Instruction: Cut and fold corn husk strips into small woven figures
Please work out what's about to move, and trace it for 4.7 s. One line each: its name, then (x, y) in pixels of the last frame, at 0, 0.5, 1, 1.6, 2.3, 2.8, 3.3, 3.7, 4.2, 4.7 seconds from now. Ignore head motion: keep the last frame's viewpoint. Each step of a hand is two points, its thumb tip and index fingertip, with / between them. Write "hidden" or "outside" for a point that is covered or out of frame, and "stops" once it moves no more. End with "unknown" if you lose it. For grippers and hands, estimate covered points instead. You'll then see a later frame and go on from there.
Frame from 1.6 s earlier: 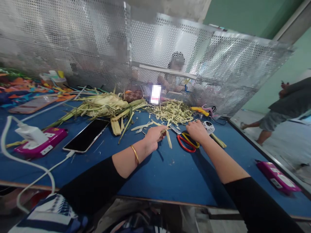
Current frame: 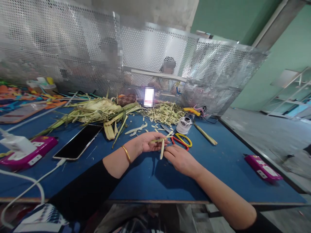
folded corn husk strip figure: (162, 141) (160, 138) (161, 140) (155, 132) (152, 130) (153, 130) (154, 131) (154, 130) (157, 130) (158, 133)
scissors with red and yellow handles: (178, 138) (178, 138) (178, 138) (178, 138) (178, 138) (189, 151) (189, 157) (186, 147) (187, 150) (190, 154)
spool of white thread: (184, 126) (184, 125) (184, 125) (193, 128) (199, 131) (203, 131) stops
left hand: (166, 138)/(167, 139) (164, 135)/(165, 135) (163, 137)/(164, 136) (157, 129)/(157, 130) (154, 127)/(154, 126) (155, 127)/(154, 127) (156, 128)/(156, 128) (157, 128)/(156, 129) (160, 127)/(160, 127) (159, 130)/(160, 130)
right hand: (166, 156)/(164, 159) (164, 161)/(164, 163) (168, 156)/(166, 159) (191, 126)/(191, 120) (192, 130)/(193, 122) (195, 161)/(189, 145) (186, 143)/(180, 156) (178, 139)/(179, 147) (187, 153)/(188, 147) (168, 128)/(164, 127)

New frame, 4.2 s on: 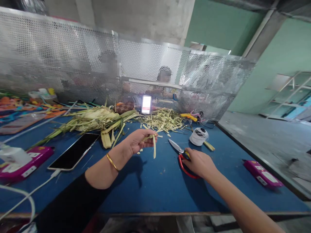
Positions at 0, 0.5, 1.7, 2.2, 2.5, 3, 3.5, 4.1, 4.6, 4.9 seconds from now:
folded corn husk strip figure: (153, 138) (154, 141) (157, 148) (159, 152) (163, 156) (155, 138) (162, 153) (160, 142) (156, 145) (161, 152)
scissors with red and yellow handles: (184, 157) (184, 166) stops
left hand: (156, 134)/(156, 135) (155, 137)/(156, 138) (161, 145)/(161, 147) (165, 151)/(163, 154) (170, 157)/(167, 160) (157, 137)/(155, 142) (166, 153)/(163, 158) (164, 143)/(163, 143) (160, 145)/(160, 148) (166, 153)/(160, 157)
right hand: (185, 160)/(185, 154) (164, 135)/(161, 134) (169, 138)/(166, 142) (169, 138)/(166, 142) (163, 146)/(164, 148) (162, 147)/(160, 151) (167, 142)/(165, 147) (161, 145)/(163, 149) (164, 146)/(160, 151) (166, 143)/(164, 147)

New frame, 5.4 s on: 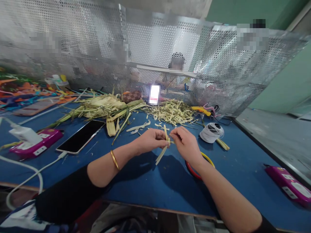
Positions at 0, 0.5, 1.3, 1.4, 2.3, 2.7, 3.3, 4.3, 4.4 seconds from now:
folded corn husk strip figure: (166, 142) (167, 149) (163, 133) (164, 136) (163, 133) (162, 136) (166, 136) (165, 135) (163, 134)
left hand: (171, 145)/(169, 145) (171, 152)/(168, 152) (164, 134)/(162, 136) (165, 138)/(163, 139) (165, 134)/(164, 134) (163, 138)/(160, 140) (170, 137)/(167, 136) (167, 136)/(167, 137) (165, 134)/(164, 136)
right hand: (171, 134)/(171, 139) (169, 138)/(170, 142) (170, 137)/(166, 140) (172, 137)/(167, 141) (167, 137)/(168, 141) (171, 140)/(166, 144) (167, 139)/(168, 142) stops

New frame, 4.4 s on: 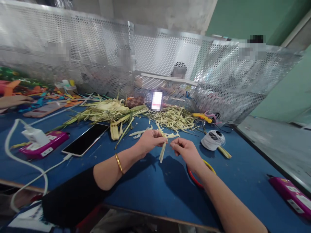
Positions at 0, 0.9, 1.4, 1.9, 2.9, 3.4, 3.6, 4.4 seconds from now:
folded corn husk strip figure: (165, 140) (167, 140) (166, 151) (170, 143) (171, 144) (165, 145) (167, 149) (168, 144)
left hand: (168, 140)/(167, 142) (170, 141)/(169, 141) (168, 154)/(167, 157) (174, 144)/(173, 142) (175, 146)/(173, 144) (169, 146)/(168, 147) (169, 154)/(168, 154) (173, 146)/(172, 144)

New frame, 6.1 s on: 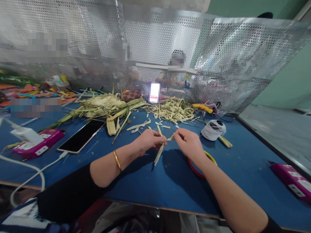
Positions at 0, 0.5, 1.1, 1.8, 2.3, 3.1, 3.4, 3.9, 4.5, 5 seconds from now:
folded corn husk strip figure: (163, 142) (162, 141) (164, 143) (163, 141) (159, 135) (163, 112) (159, 112) (161, 114) (164, 118) (163, 118)
scissors with red and yellow handles: (195, 162) (195, 162) (195, 162) (195, 162) (192, 152) (195, 127) (184, 120) (180, 127) stops
left hand: (170, 141)/(166, 143) (168, 142)/(166, 142) (171, 141)/(168, 143) (169, 139)/(165, 143) (163, 133)/(161, 137) (166, 109)/(162, 112) (161, 110)/(158, 112) (165, 112)/(161, 114) (167, 116)/(166, 119) (167, 116)/(165, 118)
right hand: (176, 133)/(176, 141) (165, 141)/(163, 139) (169, 139)/(170, 142) (171, 137)/(169, 140) (195, 151)/(195, 144) (190, 131)/(188, 125) (177, 124)/(178, 123) (174, 130)/(173, 131) (173, 129)/(172, 131) (172, 128)/(172, 131)

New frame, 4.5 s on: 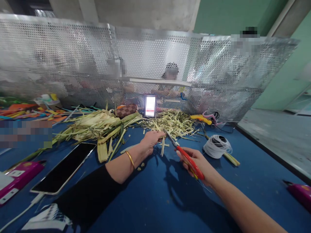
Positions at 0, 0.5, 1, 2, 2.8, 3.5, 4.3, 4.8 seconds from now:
folded corn husk strip figure: (163, 137) (162, 136) (159, 127) (186, 148) (186, 150) (186, 151) (171, 136) (159, 121)
scissors with red and yellow handles: (183, 154) (181, 154) (181, 166) (173, 183) (173, 183) (173, 183) (169, 179) (190, 162)
left hand: (166, 135)/(165, 138) (165, 134)/(163, 136) (161, 124)/(159, 125) (191, 148)/(185, 148) (190, 148)/(183, 148) (190, 150)/(186, 151) (173, 132)/(171, 132) (160, 119)/(158, 119)
right hand: (174, 153)/(172, 152) (173, 152)/(173, 152) (181, 168)/(176, 160) (188, 146)/(188, 149) (187, 147)/(188, 151) (189, 144)/(188, 148) (185, 189)/(168, 167) (183, 166)/(177, 154)

